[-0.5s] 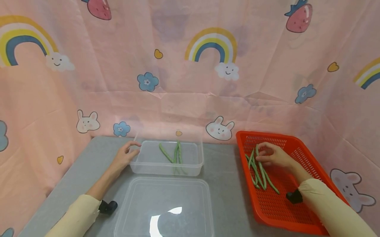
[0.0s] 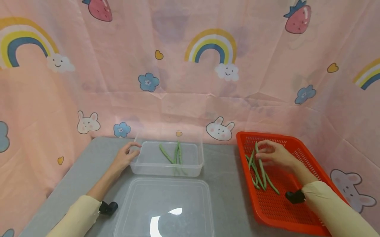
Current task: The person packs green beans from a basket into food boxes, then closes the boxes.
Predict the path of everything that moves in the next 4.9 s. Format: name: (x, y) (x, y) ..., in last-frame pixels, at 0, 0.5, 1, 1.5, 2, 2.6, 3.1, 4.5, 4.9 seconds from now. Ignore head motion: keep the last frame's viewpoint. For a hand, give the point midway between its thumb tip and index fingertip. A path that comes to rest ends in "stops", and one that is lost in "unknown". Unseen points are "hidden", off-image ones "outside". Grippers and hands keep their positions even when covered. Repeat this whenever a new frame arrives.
green bean: (261, 165) (269, 152) (255, 143) (223, 137) (198, 138) (183, 144) (178, 147) stops
right hand: (261, 150) (273, 136) (258, 128) (226, 122) (201, 125) (187, 131) (189, 132) (229, 123) (246, 123)

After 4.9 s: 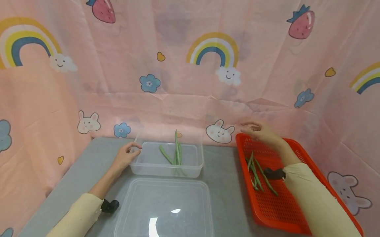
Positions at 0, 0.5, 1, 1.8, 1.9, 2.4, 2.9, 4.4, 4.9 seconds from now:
green bean: (265, 178) (265, 178) (265, 178) (265, 178) (265, 178) (265, 177) (265, 177) (268, 153) (260, 146)
right hand: (246, 128) (260, 145) (263, 159) (261, 164) (262, 164) (261, 163) (264, 164) (276, 138) (267, 130)

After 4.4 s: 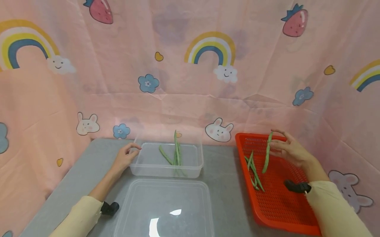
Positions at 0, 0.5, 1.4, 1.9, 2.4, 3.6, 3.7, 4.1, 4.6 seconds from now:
green bean: (268, 153) (260, 145) (206, 141) (179, 149) (170, 157) stops
right hand: (276, 137) (266, 129) (213, 124) (187, 132) (183, 134) (236, 124) (240, 125) (254, 134) (259, 149)

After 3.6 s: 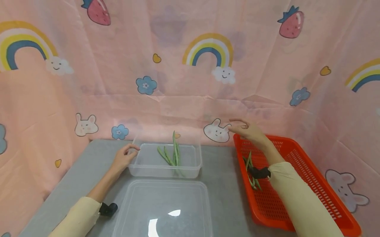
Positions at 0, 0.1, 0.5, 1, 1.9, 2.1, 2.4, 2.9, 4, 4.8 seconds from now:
right hand: (234, 125) (238, 125) (252, 134) (257, 149) (254, 157) stops

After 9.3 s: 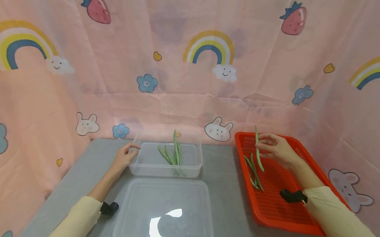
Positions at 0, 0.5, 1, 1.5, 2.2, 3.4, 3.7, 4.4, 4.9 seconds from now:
green bean: (257, 149) (253, 141) (238, 132) (216, 131) (179, 142) (155, 165) stops
right hand: (261, 142) (258, 133) (243, 125) (220, 123) (185, 135) (176, 138) (181, 135) (211, 126) (241, 122)

